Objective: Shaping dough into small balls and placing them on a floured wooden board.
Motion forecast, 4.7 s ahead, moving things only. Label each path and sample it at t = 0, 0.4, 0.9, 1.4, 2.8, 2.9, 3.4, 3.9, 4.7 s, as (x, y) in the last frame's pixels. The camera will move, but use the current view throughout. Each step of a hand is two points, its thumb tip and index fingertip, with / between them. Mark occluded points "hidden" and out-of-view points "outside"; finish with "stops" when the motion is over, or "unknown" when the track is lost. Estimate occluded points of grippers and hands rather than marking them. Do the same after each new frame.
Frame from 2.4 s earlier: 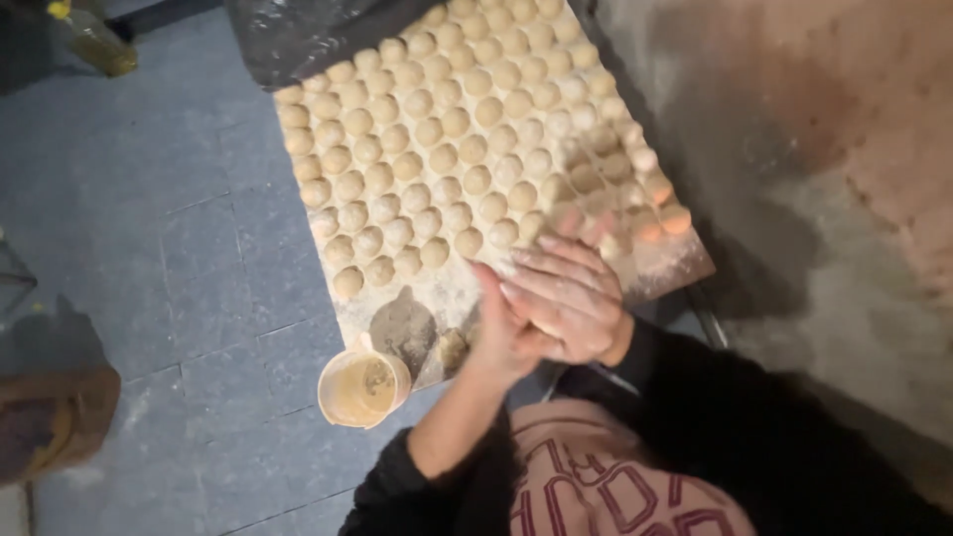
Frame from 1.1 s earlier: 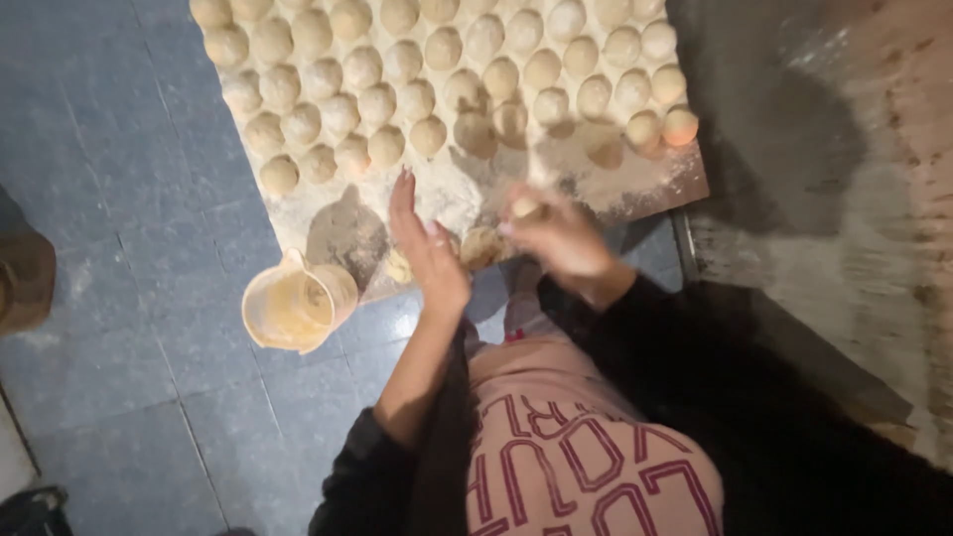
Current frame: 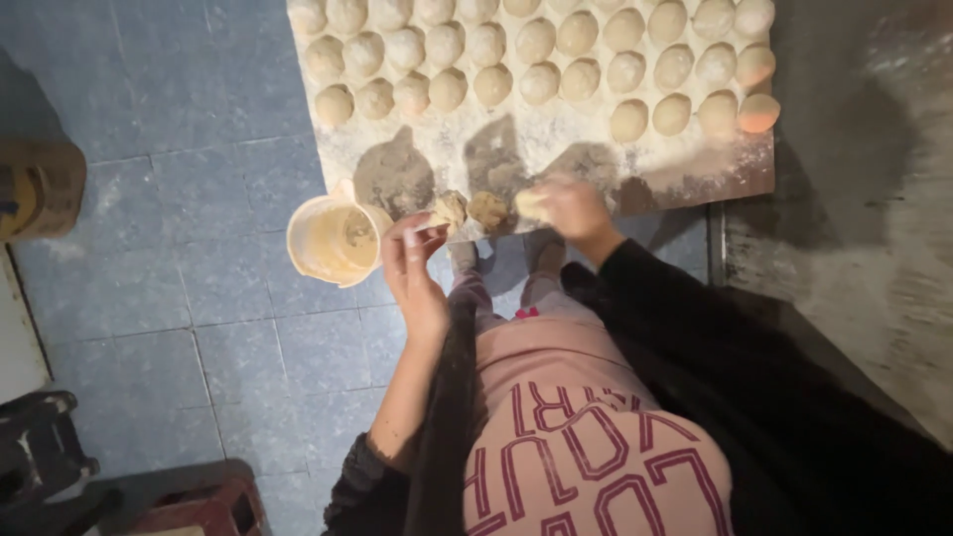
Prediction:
small dough ball: (532, 204) (468, 194) (445, 213) (445, 201) (460, 160) (462, 150) (481, 141) (487, 177) (478, 183)
left hand: (405, 232)/(417, 215) (494, 172)/(504, 155) (457, 153)/(474, 148) (452, 152)/(469, 155) (469, 117)/(488, 113) (476, 110)/(495, 106) (502, 115)/(519, 113) (505, 108)/(529, 109) (513, 109)/(530, 125)
right hand: (535, 203)/(530, 193) (499, 225)/(490, 210) (464, 216)/(452, 202) (459, 206)/(457, 203) (485, 172)/(485, 166) (481, 173)/(479, 168) (502, 151)/(509, 156) (495, 157)/(499, 161) (491, 167)/(492, 181)

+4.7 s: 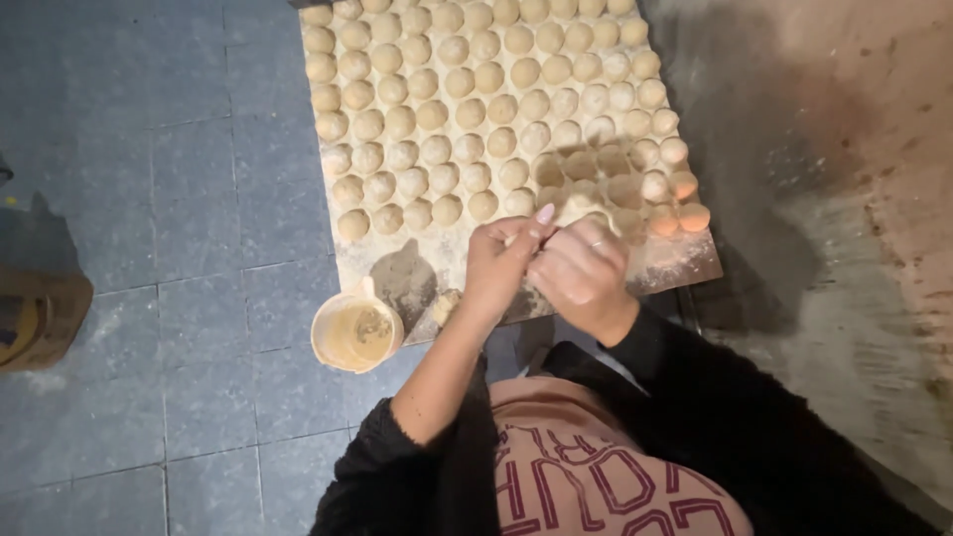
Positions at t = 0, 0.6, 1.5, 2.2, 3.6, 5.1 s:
small dough ball: (520, 269) (515, 272) (518, 277) hidden (567, 234) (560, 231)
small dough ball: hidden hidden hidden hidden (489, 298) (457, 287)
left hand: (540, 218)/(549, 231) (537, 203)/(557, 210) (495, 224)/(534, 222) (442, 234)/(554, 213) (403, 308)/(407, 294) (468, 270)/(458, 261)
right hand: (532, 256)/(535, 264) (537, 253)/(542, 251) (523, 279)/(520, 254) (470, 328)/(492, 302) (562, 253)/(567, 204) (486, 292)/(483, 277)

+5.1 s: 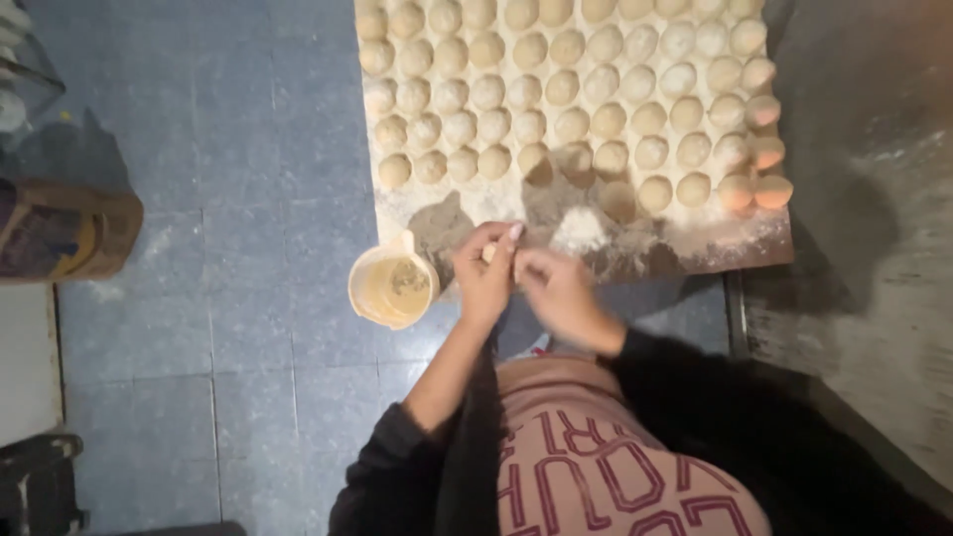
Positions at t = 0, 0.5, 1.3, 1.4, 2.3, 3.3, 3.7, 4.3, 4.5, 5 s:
small dough ball: (494, 255) (550, 262) (637, 249) (629, 245) (608, 266) hidden hidden hidden hidden hidden
left hand: (508, 239)/(499, 227) (568, 233)/(562, 197) (680, 231)/(672, 161) (656, 214)/(649, 180) (645, 226)/(657, 181) (578, 217)/(671, 186) (561, 201)/(708, 187) (550, 268)/(695, 219) (566, 222)/(687, 217) (497, 185)/(612, 166)
right hand: (525, 264)/(523, 247) (571, 255)/(573, 250) (641, 241)/(658, 222) (634, 238)/(644, 235) (622, 245)/(642, 221) (556, 336)/(570, 244) (565, 355)/(559, 293) (552, 333)/(560, 281) (547, 345)/(547, 288) (514, 327)/(524, 279)

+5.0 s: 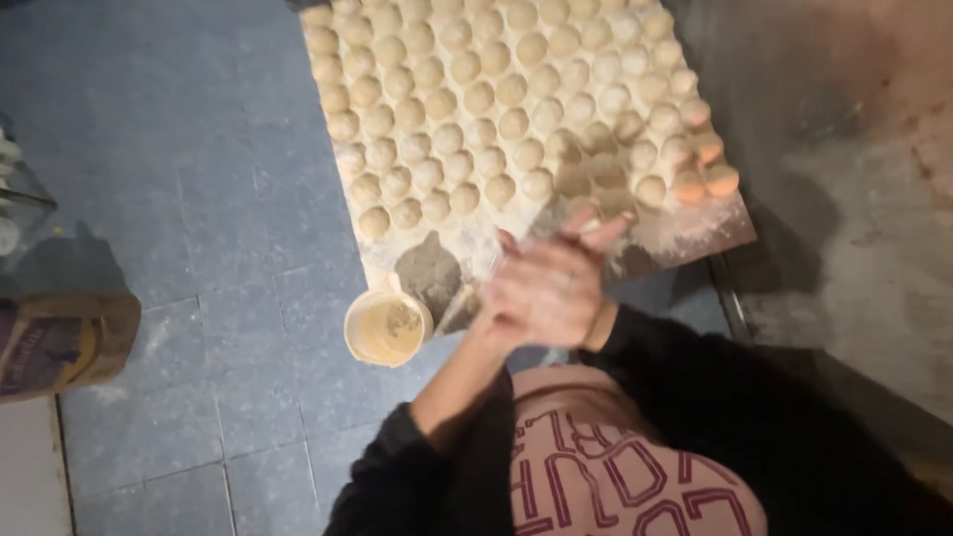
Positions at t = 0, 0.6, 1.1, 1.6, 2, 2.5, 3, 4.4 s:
small dough ball: hidden (537, 238) (538, 209) (540, 202) (540, 202) (540, 202) (540, 202) hidden
small dough ball: (473, 293) (473, 293) (473, 293) (455, 282) (443, 269) (512, 254) (520, 265) (522, 241)
left hand: (446, 208)/(545, 171) (449, 257)/(406, 228) (398, 314)/(365, 297) (389, 305)/(363, 291) (472, 250)/(457, 237) (527, 216)/(536, 203) (519, 220)/(526, 210) (497, 203)/(498, 184)
right hand: (489, 335)/(489, 289) (526, 253)/(524, 218) (536, 223)/(542, 193) (473, 283)/(463, 258) (489, 268)/(486, 262) (540, 252)/(542, 246) (543, 258)/(541, 251) (527, 243)/(523, 228)

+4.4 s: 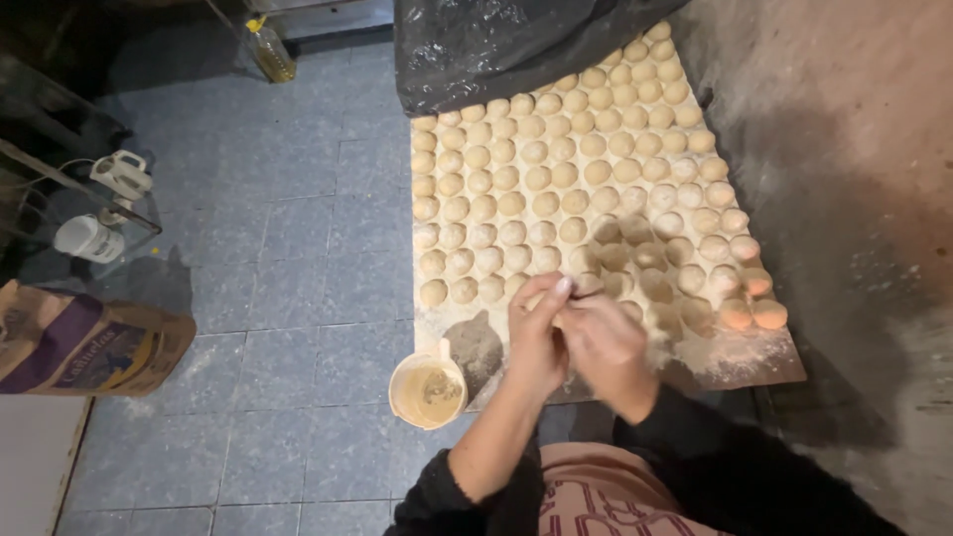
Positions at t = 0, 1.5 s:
left hand: (544, 287)/(547, 273) (532, 293)/(625, 291)
right hand: (564, 327)/(563, 313) (513, 391)/(524, 352)

